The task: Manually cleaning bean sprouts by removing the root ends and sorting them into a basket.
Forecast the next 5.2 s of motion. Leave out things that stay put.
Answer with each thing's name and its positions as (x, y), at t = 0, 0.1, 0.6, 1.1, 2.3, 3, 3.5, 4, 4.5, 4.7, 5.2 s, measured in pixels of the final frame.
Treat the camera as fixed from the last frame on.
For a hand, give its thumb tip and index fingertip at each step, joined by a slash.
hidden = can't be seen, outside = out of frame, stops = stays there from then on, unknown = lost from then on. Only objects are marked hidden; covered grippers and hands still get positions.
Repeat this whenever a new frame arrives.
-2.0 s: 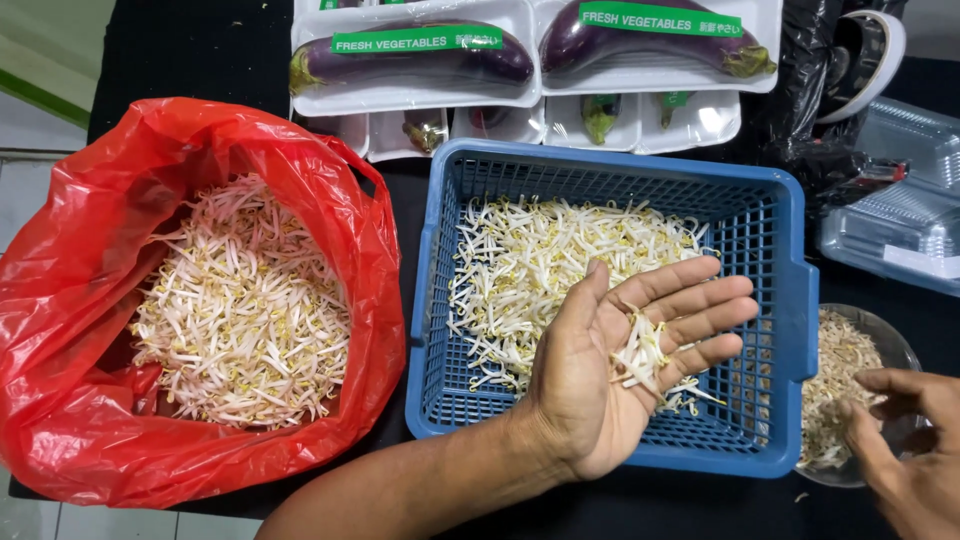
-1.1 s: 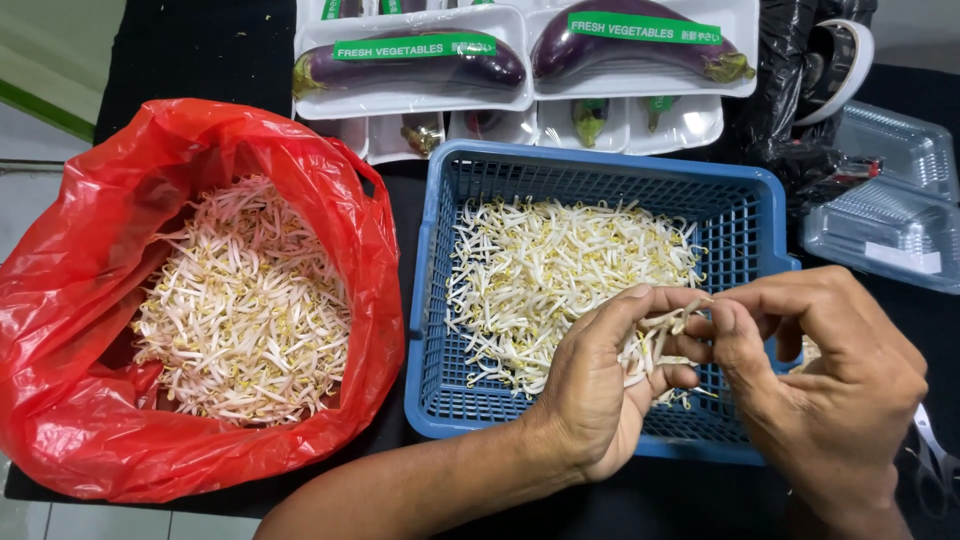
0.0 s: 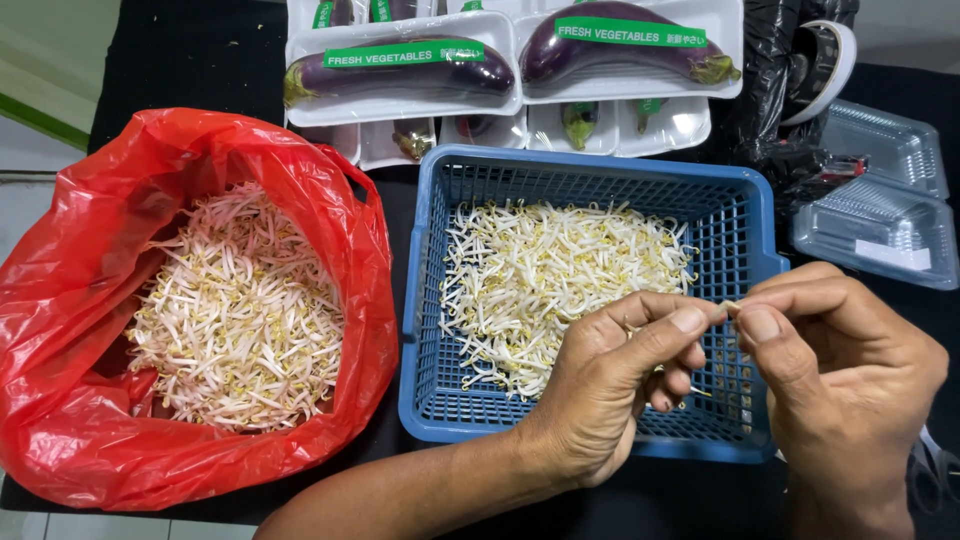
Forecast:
handful of bean sprouts: (637, 359) (637, 360) (640, 364) (632, 341) (649, 361) (642, 367) (637, 352) (631, 336) (631, 352) (631, 358) (647, 365)
single bean sprout: (727, 307) (728, 314) (720, 319) (674, 312) hidden hidden hidden hidden hidden hidden hidden
single bean sprout: hidden hidden hidden hidden hidden (687, 347) (719, 338) (684, 306) (701, 304) hidden hidden
left hand: (699, 321)/(713, 320) (707, 327)/(709, 334) (674, 317)/(700, 332) (695, 320)/(691, 320) (606, 271)/(725, 296) (664, 310)/(711, 319) (708, 337)/(712, 338) (690, 319)/(693, 322) (683, 313)/(692, 335) (613, 271)/(703, 315) (624, 275)/(728, 303)
right hand: (745, 304)/(749, 317) (744, 304)/(748, 316) (737, 320)/(741, 325) (703, 307)/(711, 316) (812, 378)/(808, 348) (727, 354)/(713, 310) (744, 311)/(743, 281) (707, 311)/(713, 323) (695, 314)/(714, 332) (815, 328)/(809, 329) (758, 367)/(750, 335)

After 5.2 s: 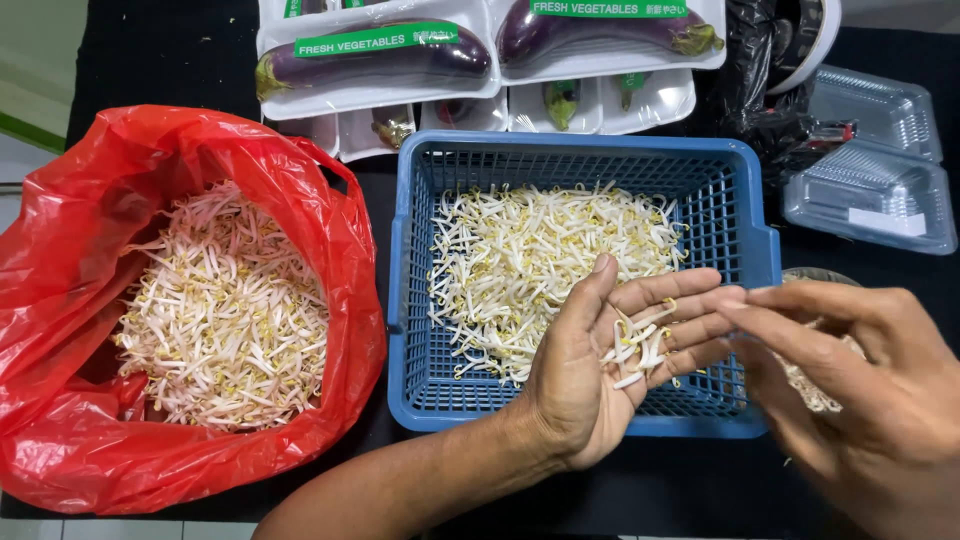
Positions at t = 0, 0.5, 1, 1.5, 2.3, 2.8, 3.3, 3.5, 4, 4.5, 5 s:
handful of bean sprouts: (636, 347) (630, 349) (626, 336) (621, 322) (620, 348) (633, 342) (627, 341) (626, 348) (623, 337) (621, 326) (622, 327)
single bean sprout: (657, 315) (704, 298) (707, 323) (677, 296) hidden hidden hidden hidden hidden hidden hidden
single bean sprout: hidden hidden hidden hidden hidden hidden (660, 341) (696, 315) (690, 297) (692, 300) (698, 306)
left hand: (609, 255)/(716, 279) (661, 302)/(697, 293) (698, 311)/(712, 329) (685, 310)/(684, 291) (616, 260)/(676, 308) (586, 243)/(707, 270) (601, 258)/(692, 280) (640, 289)/(695, 295) (683, 306)/(683, 315) (682, 308)/(683, 320) (700, 314)/(692, 297)
right hand: (748, 342)/(739, 310) (719, 308)/(724, 299) (733, 310)/(710, 272) (707, 295)/(711, 308) (849, 334)/(848, 336) (714, 395)/(721, 349) (682, 346)/(671, 337) (713, 319)/(694, 302) (701, 305)/(704, 286) (712, 293)/(714, 300) (705, 301)/(713, 301)

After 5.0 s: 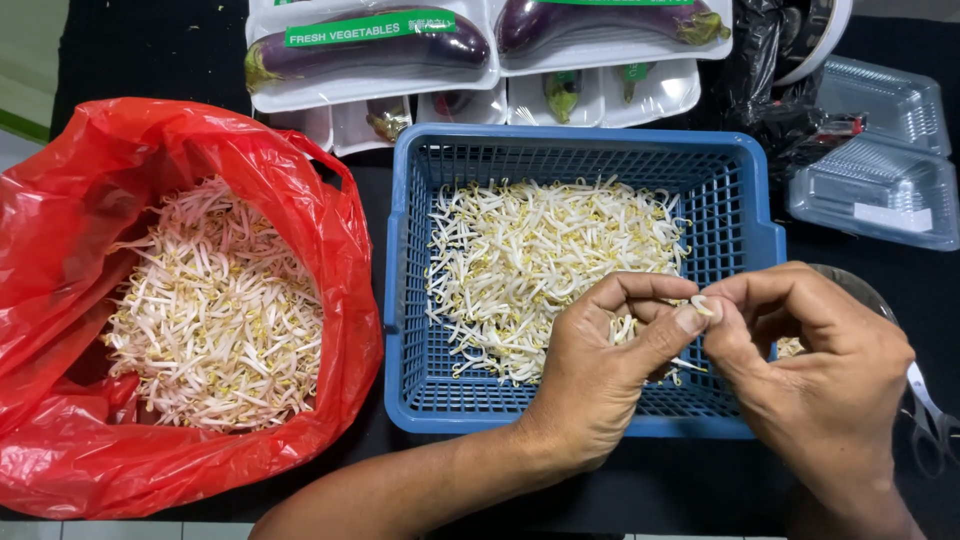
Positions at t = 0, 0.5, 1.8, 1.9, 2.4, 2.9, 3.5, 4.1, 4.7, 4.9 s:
handful of bean sprouts: (622, 327) (624, 326) (633, 343) (632, 337) (586, 295) (591, 289) (589, 313) (586, 333) (576, 311) (574, 307)
single bean sprout: hidden hidden hidden hidden (622, 285) (658, 255) hidden hidden hidden hidden
left hand: (703, 315)/(694, 297) (697, 310)/(697, 304) (576, 238)/(704, 251) (574, 235)/(704, 240) (546, 215)/(642, 195) (656, 270)/(654, 257) (638, 294)/(635, 290) (558, 258)/(623, 264) (523, 234)/(622, 227) (527, 239)/(617, 230)
right hand: (708, 301)/(716, 301) (707, 309)/(710, 307) (843, 348)/(858, 332) (809, 357)/(818, 345) (623, 310)/(634, 303) (658, 280)/(664, 275) (649, 304)/(662, 308) (860, 332)/(866, 319) (589, 338)/(589, 321) (582, 338)/(587, 316)

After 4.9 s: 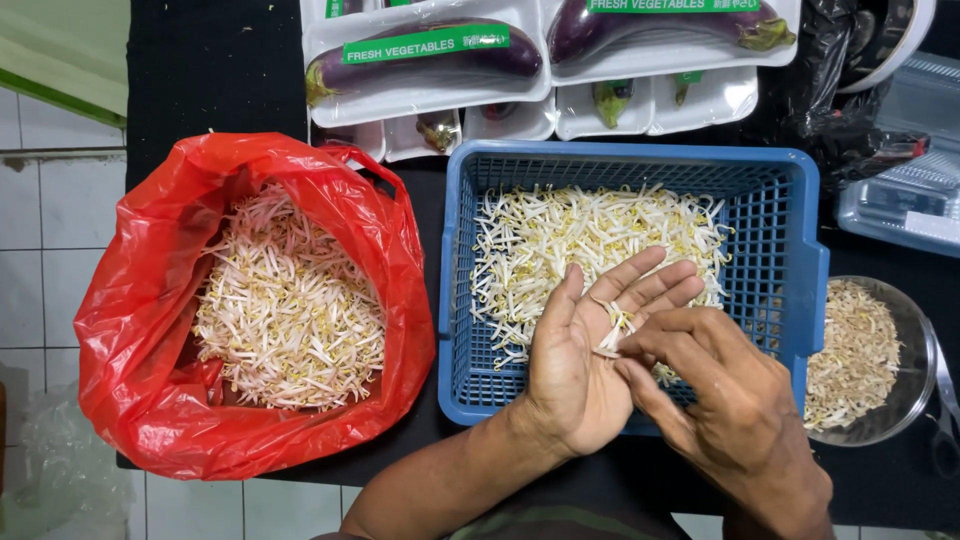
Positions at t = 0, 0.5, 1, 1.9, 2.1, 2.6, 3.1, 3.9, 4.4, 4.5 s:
handful of bean sprouts: (617, 328) (625, 335) (635, 354) (635, 354) (650, 359) (654, 364) (646, 361) (648, 363) (635, 344) (628, 343)
single bean sprout: (607, 353) (654, 342) (698, 322) hidden hidden hidden hidden hidden hidden hidden
single bean sprout: hidden hidden hidden hidden hidden (675, 353) (791, 346) hidden hidden hidden
single bean sprout: hidden hidden hidden hidden hidden hidden hidden (662, 345) (686, 322) (689, 326)
left hand: (576, 265)/(662, 255) (611, 280)/(676, 275) (651, 311)/(687, 293) (589, 279)/(687, 287) (597, 278)/(710, 277) (612, 277)/(723, 285) (609, 279)/(719, 284) (603, 283)/(708, 281) (692, 338)/(689, 315) (686, 331)/(684, 321)
right hand: (624, 361)/(630, 343) (657, 354)/(654, 336) (703, 331)/(715, 332) (872, 339)/(881, 339) (818, 354)/(818, 342) (692, 366)/(695, 338) (801, 363)/(808, 346) (674, 345)/(676, 342) (701, 332)/(710, 325) (698, 332)/(706, 321)

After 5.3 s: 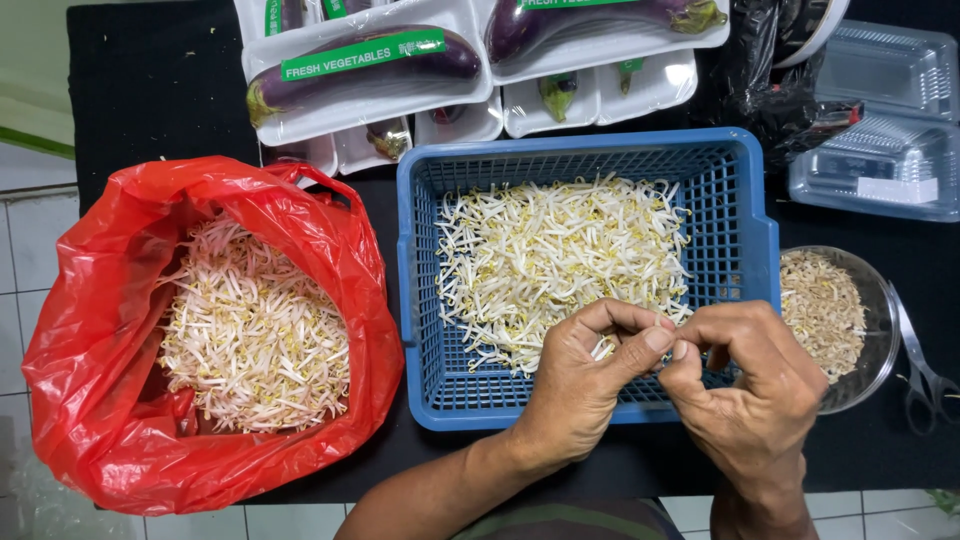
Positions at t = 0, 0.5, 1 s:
single bean sprout: (670, 337) (704, 357) (658, 342)
left hand: (664, 333)/(664, 331) (692, 360)/(697, 388) (558, 275)/(663, 287)
right hand: (685, 331)/(684, 347) (765, 376)/(758, 335) (836, 350)/(844, 340)

